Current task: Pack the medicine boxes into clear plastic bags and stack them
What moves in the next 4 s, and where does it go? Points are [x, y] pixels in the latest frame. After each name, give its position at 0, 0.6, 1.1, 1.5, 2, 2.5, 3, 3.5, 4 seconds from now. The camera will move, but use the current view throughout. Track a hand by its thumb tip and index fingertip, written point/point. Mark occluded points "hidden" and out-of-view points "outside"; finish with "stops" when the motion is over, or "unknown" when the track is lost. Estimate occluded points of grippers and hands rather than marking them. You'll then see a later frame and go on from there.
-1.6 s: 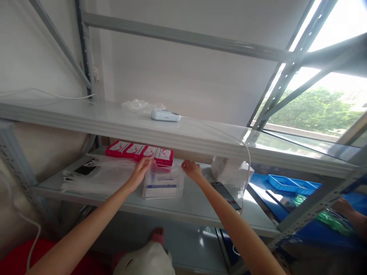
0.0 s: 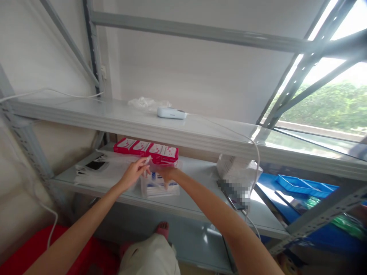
stack of white and blue medicine boxes: [162, 184] [166, 184] [171, 185] [176, 185] stops
clear plastic bag: [158, 177] [163, 179] [165, 178] [169, 179] [173, 179] [175, 180] stops
left hand: [149, 166]/[150, 160] [149, 170]/[150, 161] [155, 168]/[154, 156] [158, 158]/[156, 160] [183, 160]/[180, 162] [183, 165]/[184, 163] [168, 166]/[171, 169] [178, 173]/[178, 171] [178, 171]/[178, 171]

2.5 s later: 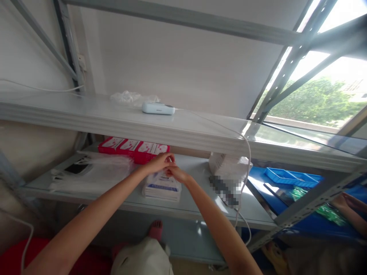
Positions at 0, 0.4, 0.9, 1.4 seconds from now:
left hand: [173, 165]/[174, 163] [157, 166]/[160, 170] [168, 173]/[167, 171] [168, 171]/[168, 171]
right hand: [162, 166]/[166, 171] [165, 164]/[161, 167] [168, 167]/[167, 174] [169, 172]/[166, 172]

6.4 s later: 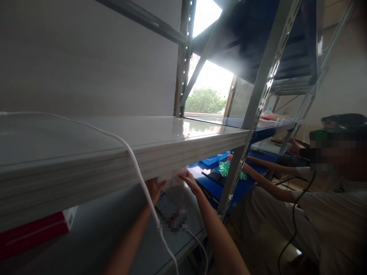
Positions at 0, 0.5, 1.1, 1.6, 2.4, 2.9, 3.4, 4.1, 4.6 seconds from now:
stack of white and blue medicine boxes: [171, 180] [171, 174] [173, 176] [172, 176] [170, 170] [164, 175] stops
clear plastic bag: [171, 178] [172, 173] [174, 174] [173, 174] [175, 169] [168, 172] stops
left hand: [165, 177]/[156, 171] [165, 177]/[158, 173] [162, 178]/[158, 170] [162, 178]/[159, 174] [162, 179]/[155, 170] [62, 239]/[73, 212] unknown

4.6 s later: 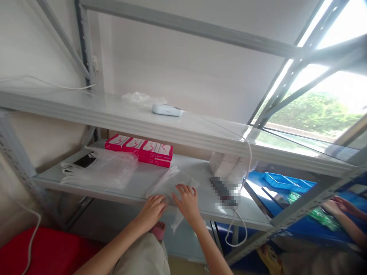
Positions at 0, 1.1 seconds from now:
left hand: [163, 207]/[167, 208] [168, 203]/[180, 196]

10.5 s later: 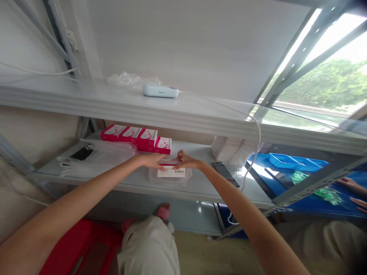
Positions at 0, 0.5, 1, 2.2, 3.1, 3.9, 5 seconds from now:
clear plastic bag: [170, 176] [170, 167] [170, 165] [168, 171] stops
stack of pink and white medicine boxes: [171, 167] [169, 165] [169, 168] [170, 176] stops
left hand: [165, 171]/[168, 159] [159, 165]/[154, 163] [152, 146]/[150, 145] [168, 157]/[167, 160] [174, 166]/[172, 166] unknown
right hand: [173, 169]/[175, 157] [186, 168]/[185, 158] [197, 152]/[196, 152] [173, 157]/[172, 168] [178, 156]/[174, 157] [176, 165]/[171, 163] [174, 187]/[180, 166]

